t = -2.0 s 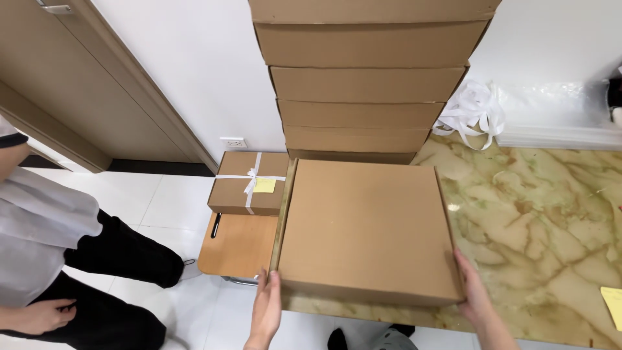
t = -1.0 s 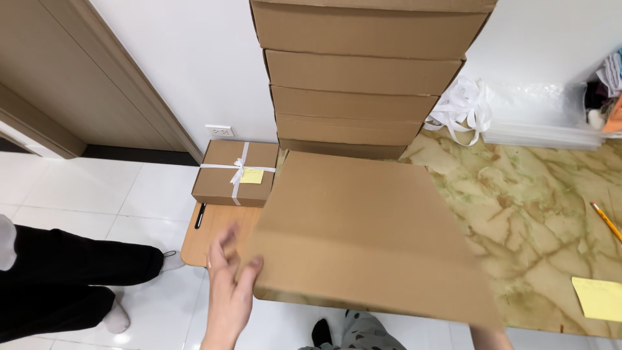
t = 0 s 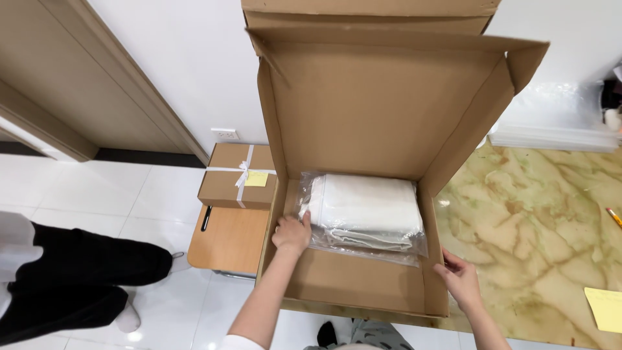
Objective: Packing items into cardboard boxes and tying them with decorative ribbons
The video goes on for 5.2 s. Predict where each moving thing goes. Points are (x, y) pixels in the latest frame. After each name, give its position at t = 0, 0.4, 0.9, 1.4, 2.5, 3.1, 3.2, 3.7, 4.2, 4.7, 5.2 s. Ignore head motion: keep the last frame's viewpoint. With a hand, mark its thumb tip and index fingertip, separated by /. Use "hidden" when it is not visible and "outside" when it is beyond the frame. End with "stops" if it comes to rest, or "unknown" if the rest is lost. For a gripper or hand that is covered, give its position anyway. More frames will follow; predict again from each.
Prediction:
brown cardboard mailer box: (358, 219) (359, 225) (363, 239) (328, 214) (321, 233) stops
clear plastic zip bag: (362, 217) (363, 217) (388, 247) (379, 220) (503, 248) (504, 245) (504, 246) (490, 232) (498, 227) (493, 226) (498, 222)
folded white garment: (364, 210) (367, 210) (399, 243) (385, 217) (505, 239) (508, 235) (507, 236) (503, 194) (496, 179) stops
left hand: (306, 209)/(287, 219) (312, 207)/(305, 219) (327, 187)/(325, 199) (375, 126)/(374, 148) (452, 249)/(449, 256) (495, 257)/(535, 234) (507, 254)/(538, 235) (495, 164)/(493, 161) (496, 261)/(481, 215) (447, 303)/(448, 267) (432, 279)/(440, 281)
right hand: (437, 267)/(437, 246) (436, 267)/(436, 246) (438, 263)/(446, 262) (427, 260)/(427, 246) (581, 243)/(577, 235) (586, 234)/(568, 233) (598, 233)/(567, 234) (575, 282)/(562, 269) (599, 286)/(568, 264) (612, 291)/(590, 287) (614, 295)/(614, 283)

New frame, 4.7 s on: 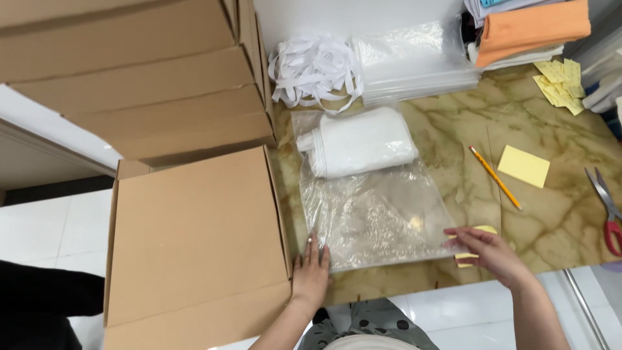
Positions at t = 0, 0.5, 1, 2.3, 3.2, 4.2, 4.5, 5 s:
clear plastic zip bag: (369, 190) (371, 181) (375, 186) (381, 177) (375, 190) (373, 199) (377, 218) (361, 211)
folded white garment: (360, 142) (360, 142) (360, 142) (360, 142) (360, 142) (366, 142) (375, 172) (378, 266)
left hand: (328, 280)/(327, 243) (311, 261)/(319, 261) (311, 255)/(311, 246) (329, 271)/(324, 255) (397, 209)/(395, 205) (340, 119)/(330, 119) (342, 130)/(330, 115) (344, 137)/(332, 116)
right hand: (460, 233)/(447, 232) (452, 240)/(451, 229) (321, 255)/(318, 252) (462, 233)/(468, 226) (387, 225)/(381, 219) (359, 147)/(366, 152) (367, 190)/(380, 182) (388, 293)/(399, 282)

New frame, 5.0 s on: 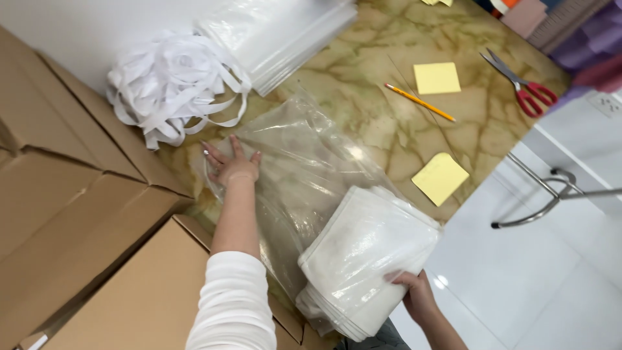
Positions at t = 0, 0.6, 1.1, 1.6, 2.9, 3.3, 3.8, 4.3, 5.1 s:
clear plastic zip bag: (316, 204) (319, 212) (318, 213) (296, 206) (309, 192) stops
folded white garment: (367, 261) (382, 288) (506, 312) (425, 235) (322, 209) stops
left hand: (258, 154)/(231, 137) (259, 156)/(233, 140) (256, 156)/(229, 141) (325, 227)/(282, 180) (231, 166)/(204, 157) (260, 210)/(234, 198) (349, 303)/(323, 282) (378, 331)/(357, 313) (346, 279)/(315, 272)
right hand: (392, 285)/(392, 261) (416, 317)/(407, 293) outside (465, 228)/(455, 219) (304, 100)/(293, 84) (339, 141)/(327, 121) (416, 221)/(403, 199) (378, 318)/(360, 301) (380, 200)/(377, 186)

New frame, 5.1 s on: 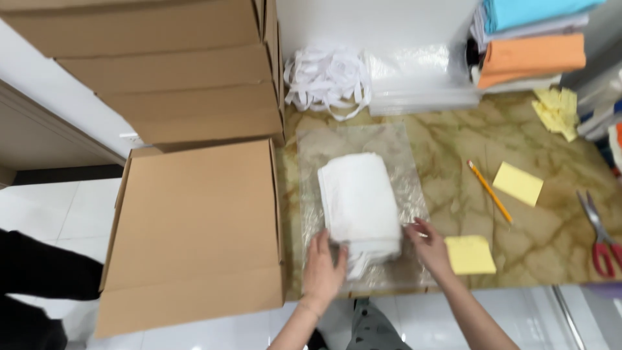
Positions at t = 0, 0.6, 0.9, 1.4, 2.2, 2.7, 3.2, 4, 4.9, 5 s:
clear plastic zip bag: (362, 204) (362, 204) (362, 204) (362, 204) (362, 204) (362, 204) (367, 205) (375, 205) (361, 191) (360, 188)
folded white garment: (360, 209) (363, 200) (436, 187) (550, 140) (535, 105) (519, 109) stops
left hand: (345, 247)/(327, 231) (356, 195)/(330, 197) (424, 176)/(399, 166) (498, 139)/(456, 142) (511, 122)/(476, 120) (390, 221)/(380, 214) (361, 289)/(365, 254) (329, 257)/(328, 249) (298, 163)/(295, 168) (297, 162)/(294, 168)
right hand: (409, 229)/(414, 221) (380, 196)/(375, 200) (453, 188)/(433, 190) (578, 142)/(562, 140) (541, 117)/(532, 122) (514, 171)/(504, 167) (394, 299)/(380, 266) (482, 247)/(480, 244) (398, 145)/(401, 149) (396, 145)/(401, 150)

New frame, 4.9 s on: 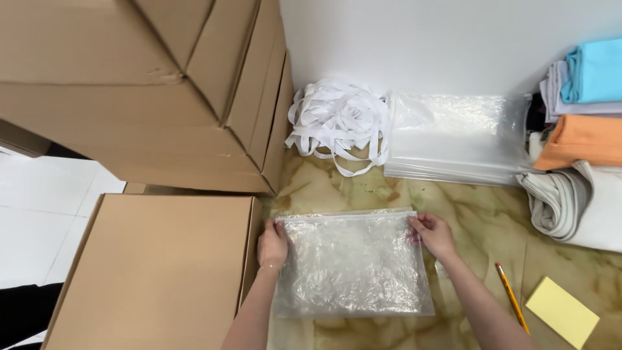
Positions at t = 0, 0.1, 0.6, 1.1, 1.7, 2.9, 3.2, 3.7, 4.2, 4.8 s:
clear plastic zip bag: (352, 264) (350, 263) (349, 262) (347, 261) (343, 261) (460, 133) (446, 136) (448, 130) stops
left hand: (279, 223)/(278, 224) (278, 222)/(276, 224) (290, 277)/(263, 267) (355, 290)/(337, 258) (297, 276)/(275, 258) (399, 115)/(394, 123) (392, 124)/(384, 128) (393, 170)/(381, 148) (302, 222)/(306, 208) (110, 307)/(104, 292)
right hand: (408, 218)/(411, 222) (406, 217)/(410, 224) (402, 209)/(406, 222) (393, 222)/(408, 212) (412, 265)/(427, 248) (477, 133)/(488, 120) (476, 141)/(488, 129) (473, 163)/(472, 148) (471, 225)/(447, 215) (293, 326)/(293, 309)

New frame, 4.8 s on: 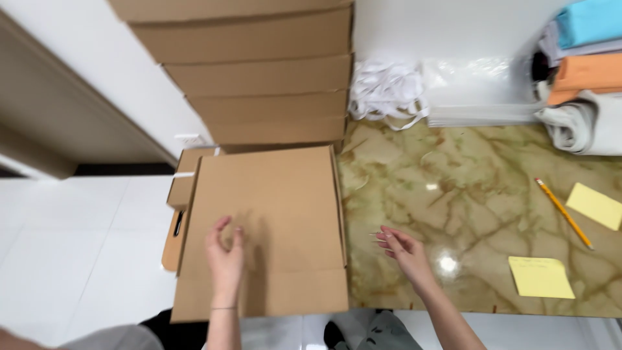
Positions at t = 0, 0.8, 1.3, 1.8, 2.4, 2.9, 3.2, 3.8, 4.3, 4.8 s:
brown cardboard mailer box: (264, 231) (279, 208) (275, 190) (270, 201) (282, 221) (284, 224) (282, 214) (279, 168) (276, 168) (285, 177)
left hand: (237, 229)/(228, 219) (139, 248)/(145, 255) (80, 114)/(94, 119) (67, 203)/(109, 176) (161, 257)/(181, 259) (152, 250)/(173, 238) (102, 224)/(132, 202) (123, 160)/(125, 136) (143, 137)/(151, 138) (125, 179)/(130, 154)
right hand: (388, 234)/(381, 228) (354, 234)/(364, 228) (342, 208)/(355, 208) (381, 210)/(369, 214) (333, 261)/(354, 260) (366, 263)/(355, 261) (387, 232)/(380, 211) (364, 146)/(374, 134) (351, 120)/(336, 126) (357, 162)/(376, 146)

